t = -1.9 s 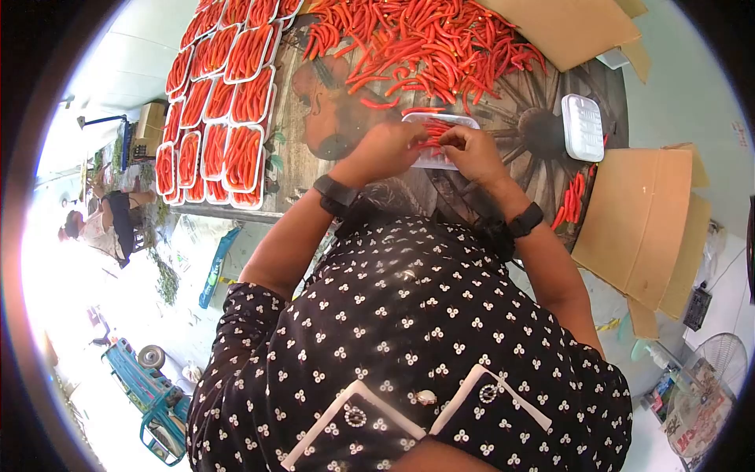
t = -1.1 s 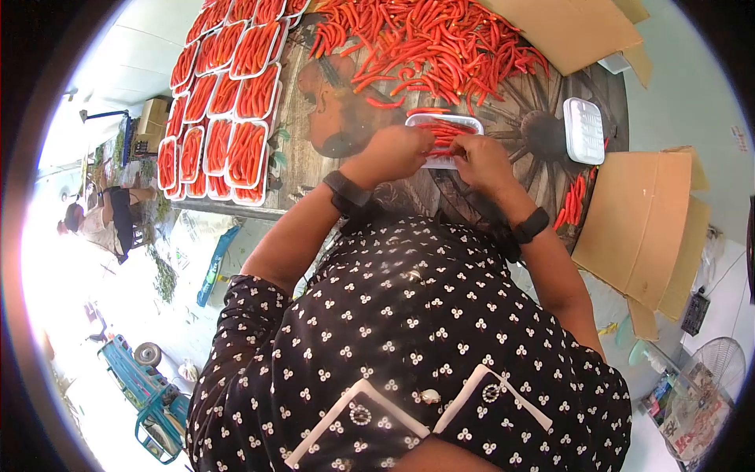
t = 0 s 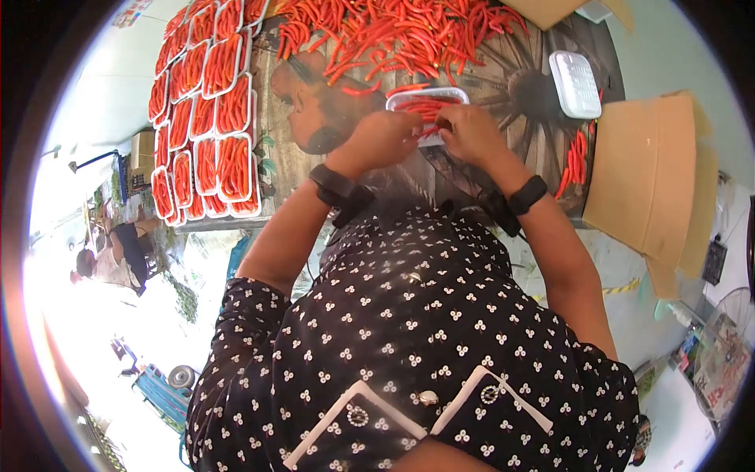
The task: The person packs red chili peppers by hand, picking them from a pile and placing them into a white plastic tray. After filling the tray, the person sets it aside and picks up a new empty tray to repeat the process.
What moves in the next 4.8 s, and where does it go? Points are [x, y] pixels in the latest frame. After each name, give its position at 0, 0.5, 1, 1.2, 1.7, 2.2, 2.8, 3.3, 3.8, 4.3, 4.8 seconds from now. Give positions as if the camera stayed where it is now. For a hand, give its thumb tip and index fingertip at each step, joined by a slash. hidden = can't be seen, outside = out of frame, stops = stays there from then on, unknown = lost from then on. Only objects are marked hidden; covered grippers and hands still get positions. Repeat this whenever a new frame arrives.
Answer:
red chili pepper: [431, 131] [427, 134] [425, 135] [427, 134] [426, 132] [429, 135] [430, 136] [426, 128] [425, 124] [426, 121] [424, 114]
left hand: [413, 139]/[414, 133] [412, 141]/[413, 132] [412, 141]/[410, 131] [411, 141]/[410, 132] [412, 139]/[411, 133] [409, 137]/[408, 134] [412, 142]/[412, 136] [408, 128]/[405, 126] [408, 128]/[409, 124] [411, 124]/[407, 120] [411, 121]/[407, 116]

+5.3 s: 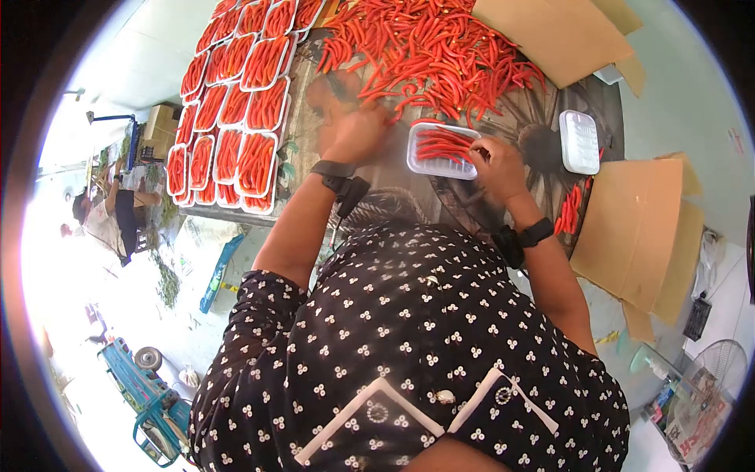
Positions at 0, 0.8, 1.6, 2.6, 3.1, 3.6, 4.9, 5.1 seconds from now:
curved red chili pepper: [390, 120] [459, 162] [456, 165] [456, 159] [456, 158] [446, 159] hidden hidden
long red chili pepper: hidden [381, 95] [381, 95] [381, 95] [381, 95] [388, 96] [444, 169] [445, 166]
left hand: [386, 127]/[388, 115] [444, 159]/[445, 151] [444, 164]/[442, 158] [443, 159]/[440, 155] [442, 156]/[440, 155] [390, 112]/[389, 96] [426, 167]/[423, 164] [425, 167]/[424, 162]
right hand: [472, 153]/[475, 148] [467, 166]/[471, 156] [467, 171]/[470, 167] [467, 167]/[470, 161] [466, 165]/[470, 158] [474, 168]/[476, 160] [462, 170]/[465, 162] [462, 171]/[466, 164]

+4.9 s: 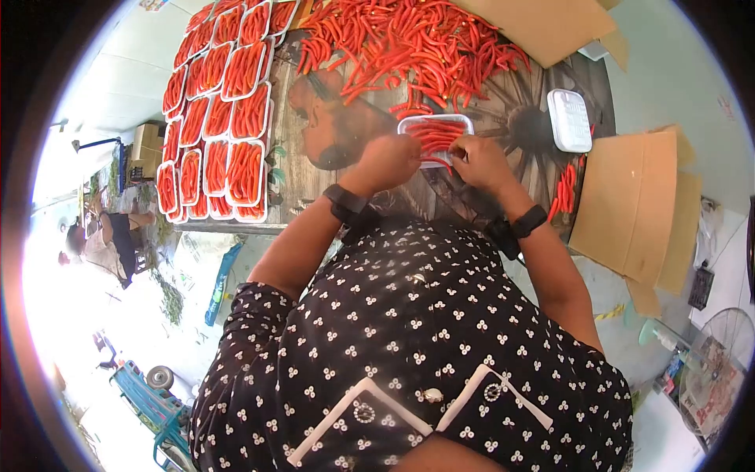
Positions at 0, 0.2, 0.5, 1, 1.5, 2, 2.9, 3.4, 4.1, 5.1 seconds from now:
red chili pepper: hidden hidden hidden hidden hidden hidden [400, 104] [433, 108] [438, 129] [438, 130]
left hand: [417, 158]/[413, 156] [416, 159]/[414, 154] [415, 161]/[411, 155] [418, 154]/[411, 146] [411, 149]/[407, 143] [411, 146]/[406, 145] [389, 113]/[385, 105] [420, 132]/[421, 126] [419, 149]/[426, 114] [423, 141]/[419, 138]
right hand: [454, 158]/[455, 150] [454, 160]/[456, 152] [450, 161]/[453, 154] [447, 156]/[453, 150] [445, 155]/[448, 149] [445, 153]/[447, 148] [469, 136]/[469, 130] [429, 124]/[426, 121] [458, 139]/[455, 125] [453, 143]/[456, 136]

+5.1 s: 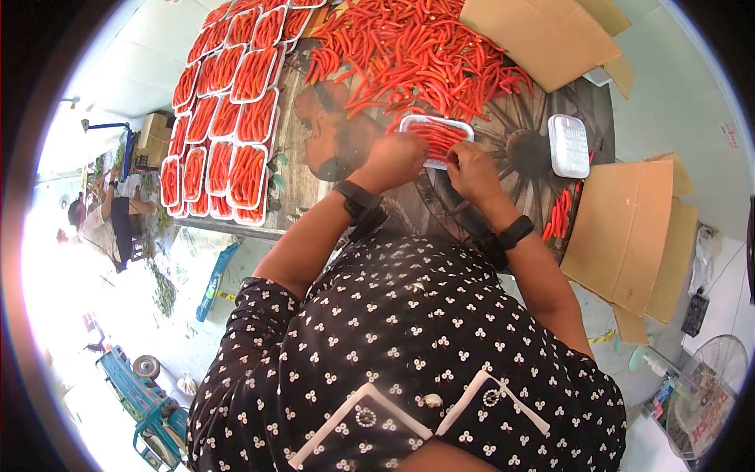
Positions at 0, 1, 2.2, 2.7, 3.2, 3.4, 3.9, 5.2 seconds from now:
left hand: [421, 159]/[418, 157] [409, 140]/[403, 138] [415, 154]/[412, 152] [414, 155]/[415, 151] [413, 153]/[408, 153] [414, 154]/[412, 153] [404, 142]/[403, 138] [432, 146]/[438, 132]
right hand: [450, 164]/[454, 157] [456, 162]/[458, 155] [453, 160]/[454, 154] [449, 163]/[449, 157] [446, 160]/[447, 157] [447, 160]/[446, 156] [455, 145]/[454, 139] [476, 149]/[464, 146]

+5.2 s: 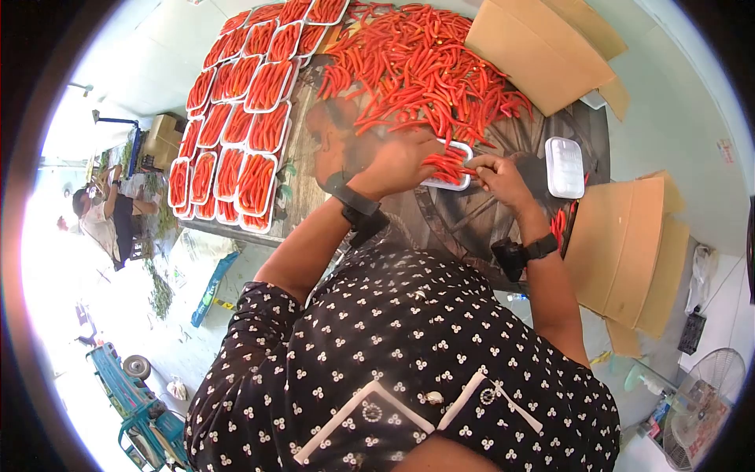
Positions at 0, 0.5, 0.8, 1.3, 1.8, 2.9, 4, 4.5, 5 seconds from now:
thin red chili pepper: hidden hidden hidden hidden hidden hidden [468, 129] [441, 145] [433, 166]
left hand: [435, 165]/[441, 152] [431, 172]/[439, 168] [435, 172]/[433, 170] [433, 175]/[431, 174] [425, 177]/[428, 171] [434, 182]/[433, 175] [430, 162]/[434, 148] [415, 161]/[417, 154] [410, 167]/[406, 170]
right hand: [476, 169]/[465, 166] [463, 172]/[457, 170] [460, 181]/[458, 171] [462, 184]/[460, 175] [462, 185]/[461, 175] [456, 183]/[457, 175] [472, 128]/[472, 123] [450, 154]/[451, 149] [454, 170]/[452, 164]

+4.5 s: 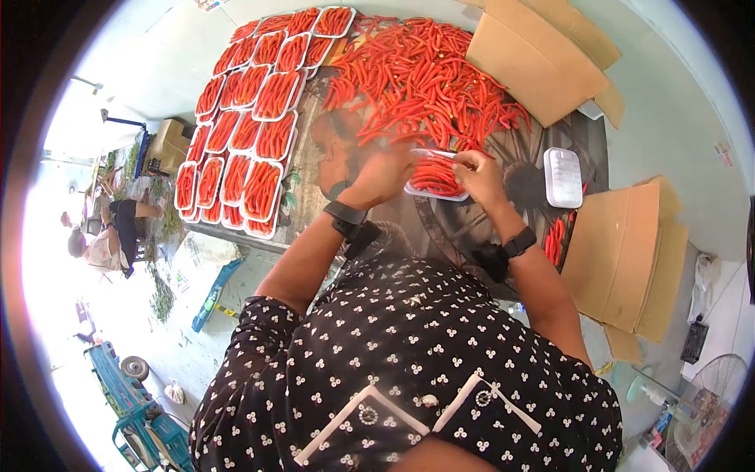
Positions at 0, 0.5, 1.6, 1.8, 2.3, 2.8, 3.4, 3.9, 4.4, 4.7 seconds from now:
thin red chili pepper: [441, 156] [434, 176] [430, 178] hidden hidden hidden hidden hidden hidden hidden
left hand: [416, 170]/[418, 164] [411, 177]/[407, 180] [413, 181]/[413, 180] [413, 180]/[414, 180] [414, 179]/[412, 179] [412, 179]/[412, 180] [421, 182]/[421, 179] stops
right hand: [450, 165]/[451, 160] [454, 180]/[452, 174] [442, 184]/[443, 182] [447, 169]/[449, 171] [441, 136]/[453, 129] [466, 145]/[468, 137] [459, 190]/[459, 181] stops

